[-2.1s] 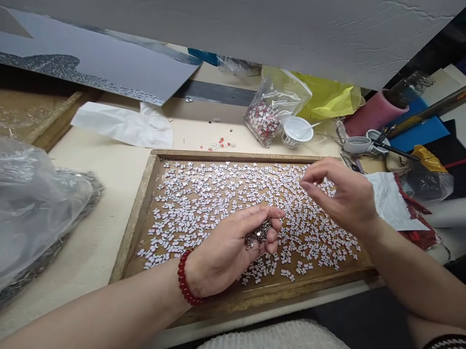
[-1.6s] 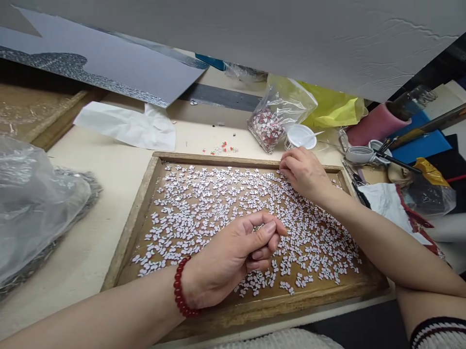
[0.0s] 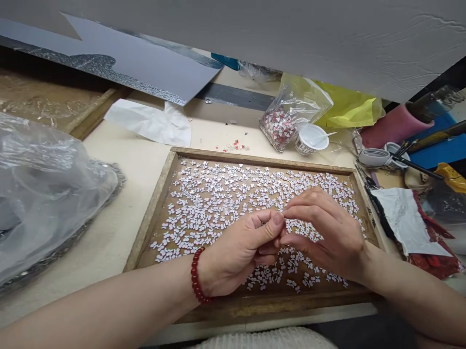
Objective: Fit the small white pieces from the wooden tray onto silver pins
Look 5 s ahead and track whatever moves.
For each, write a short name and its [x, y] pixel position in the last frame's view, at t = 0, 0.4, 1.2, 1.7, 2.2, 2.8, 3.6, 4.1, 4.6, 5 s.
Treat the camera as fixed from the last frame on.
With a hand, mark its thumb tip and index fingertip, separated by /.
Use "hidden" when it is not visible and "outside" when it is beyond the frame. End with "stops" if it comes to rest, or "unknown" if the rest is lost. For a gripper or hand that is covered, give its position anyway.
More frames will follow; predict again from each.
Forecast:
bunch of small silver pins: hidden hidden [268, 229] [270, 242] [268, 239] [266, 237] [268, 246] [266, 228] [265, 225] [268, 231]
left hand: [288, 214]/[278, 236] [288, 217]/[274, 240] [297, 228]/[287, 236] [287, 220]/[298, 232] [292, 219]/[288, 248] [282, 213]/[285, 238] [285, 222]/[293, 225] [292, 224]/[286, 230] [290, 221]/[283, 228] [296, 229]/[290, 239]
right hand: [284, 241]/[284, 221] [285, 245]/[284, 238] [299, 230]/[295, 235] [312, 177]/[310, 181] [297, 168]/[295, 171] [300, 174]/[298, 173] [288, 236]/[283, 240] [299, 221]/[295, 224] [294, 223]/[292, 224] [305, 218]/[303, 223]

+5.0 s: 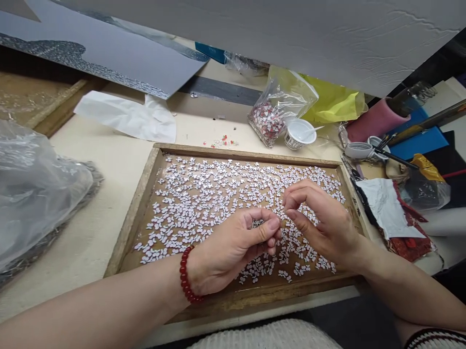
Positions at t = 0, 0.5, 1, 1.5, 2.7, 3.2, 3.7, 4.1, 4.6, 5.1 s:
bunch of small silver pins: [257, 224] [256, 235] [255, 233] [254, 232] [259, 234] [257, 222] [258, 225] [260, 225] [258, 229] [257, 230]
left hand: [284, 220]/[279, 230] [275, 209]/[273, 232] [274, 208]/[273, 230] [274, 208]/[273, 227] [273, 210]/[286, 222] [282, 213]/[277, 235] [286, 221]/[285, 229] [288, 220]/[275, 237] [293, 227]/[276, 246] [292, 230]/[273, 245]
right hand: [293, 209]/[291, 214] [293, 166]/[290, 169] [288, 166]/[285, 168] [288, 166]/[287, 168] [297, 171]/[297, 173] [291, 166]/[290, 169] [291, 168]/[291, 168] [286, 217]/[280, 213] [285, 228]/[277, 226] [286, 240]/[286, 240]

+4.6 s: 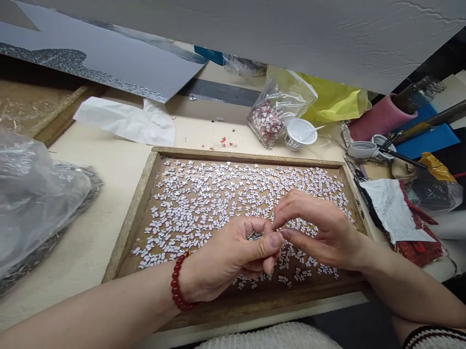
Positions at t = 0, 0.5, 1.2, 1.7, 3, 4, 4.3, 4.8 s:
bunch of small silver pins: [255, 236] [253, 236] [248, 239] [250, 240] [259, 243] [253, 244] [250, 245] [253, 227]
left hand: [290, 234]/[274, 253] [290, 237]/[271, 252] [269, 209]/[258, 240] [272, 215]/[263, 240] [277, 221]/[283, 229] [283, 224]/[276, 255] [276, 219]/[262, 249] [280, 221]/[268, 236]
right hand: [283, 234]/[275, 232] [284, 247]/[284, 247] [286, 170]/[286, 174] [282, 170]/[283, 173] [291, 175]/[289, 179] [286, 174]/[285, 179] [287, 179]/[287, 181] [282, 229]/[283, 224]

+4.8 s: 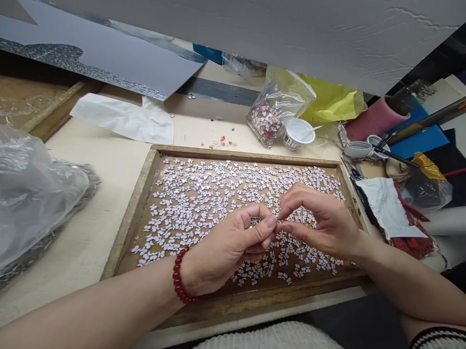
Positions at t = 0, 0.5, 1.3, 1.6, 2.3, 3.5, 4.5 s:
bunch of small silver pins: [254, 223] [257, 238] [255, 230] [254, 226] [256, 236] hidden [257, 239]
left hand: [280, 217]/[269, 232] [277, 215]/[284, 233] [280, 214]/[270, 245] [283, 217]/[270, 245] [296, 240]/[266, 260] [279, 214]/[268, 249] [277, 212]/[270, 244]
right hand: [282, 225]/[284, 220] [296, 176]/[297, 179] [294, 166]/[292, 169] [293, 166]/[292, 169] [282, 230]/[274, 230] [299, 161]/[294, 166] [300, 161]/[295, 165]

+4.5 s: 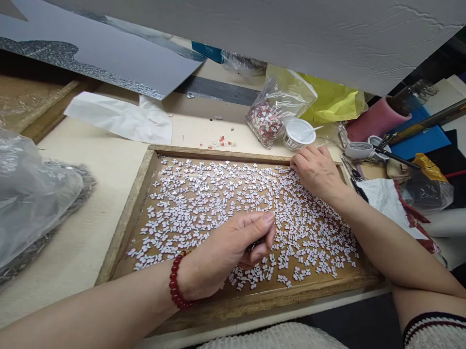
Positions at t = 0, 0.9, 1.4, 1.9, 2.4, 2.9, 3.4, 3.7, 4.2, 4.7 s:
bunch of small silver pins: [256, 243] [256, 244] [251, 238] [247, 233] [254, 225] [253, 227] [255, 231] [254, 228] [254, 246] [257, 243]
left hand: [277, 215]/[270, 249] [277, 213]/[271, 246] [270, 211]/[271, 229] [260, 209]/[268, 210] [281, 222]/[277, 225] [278, 222]/[274, 229] [288, 236]/[272, 237] [281, 223]/[275, 234] [277, 219]/[284, 236] [279, 221]/[290, 233]
right hand: [300, 162]/[295, 166] [297, 162]/[294, 165] [285, 204]/[284, 203] [264, 232]/[261, 236] [282, 223]/[283, 225] [282, 224]/[284, 225] [285, 237]/[284, 238] [291, 229]/[294, 231] [306, 176]/[305, 178] [292, 173]/[292, 177]

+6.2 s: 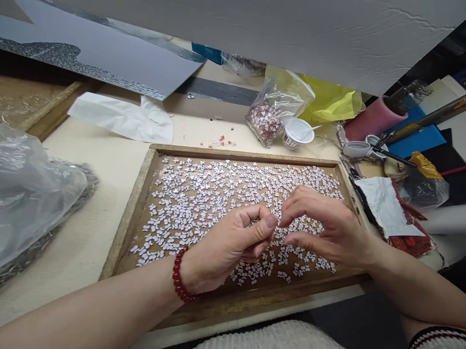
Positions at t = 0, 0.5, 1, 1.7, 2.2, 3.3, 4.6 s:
bunch of small silver pins: [254, 223] [255, 229] [258, 230] [257, 232] [254, 242] stops
left hand: [281, 214]/[266, 237] [284, 221]/[269, 240] [285, 224]/[277, 241] [288, 231]/[282, 244] [278, 213]/[265, 245] stops
right hand: [285, 241]/[282, 230] [281, 236]/[279, 236] [289, 231]/[286, 235] [302, 179]/[303, 180] [301, 176]/[301, 177] [299, 178]/[298, 181] [297, 181]/[297, 184]

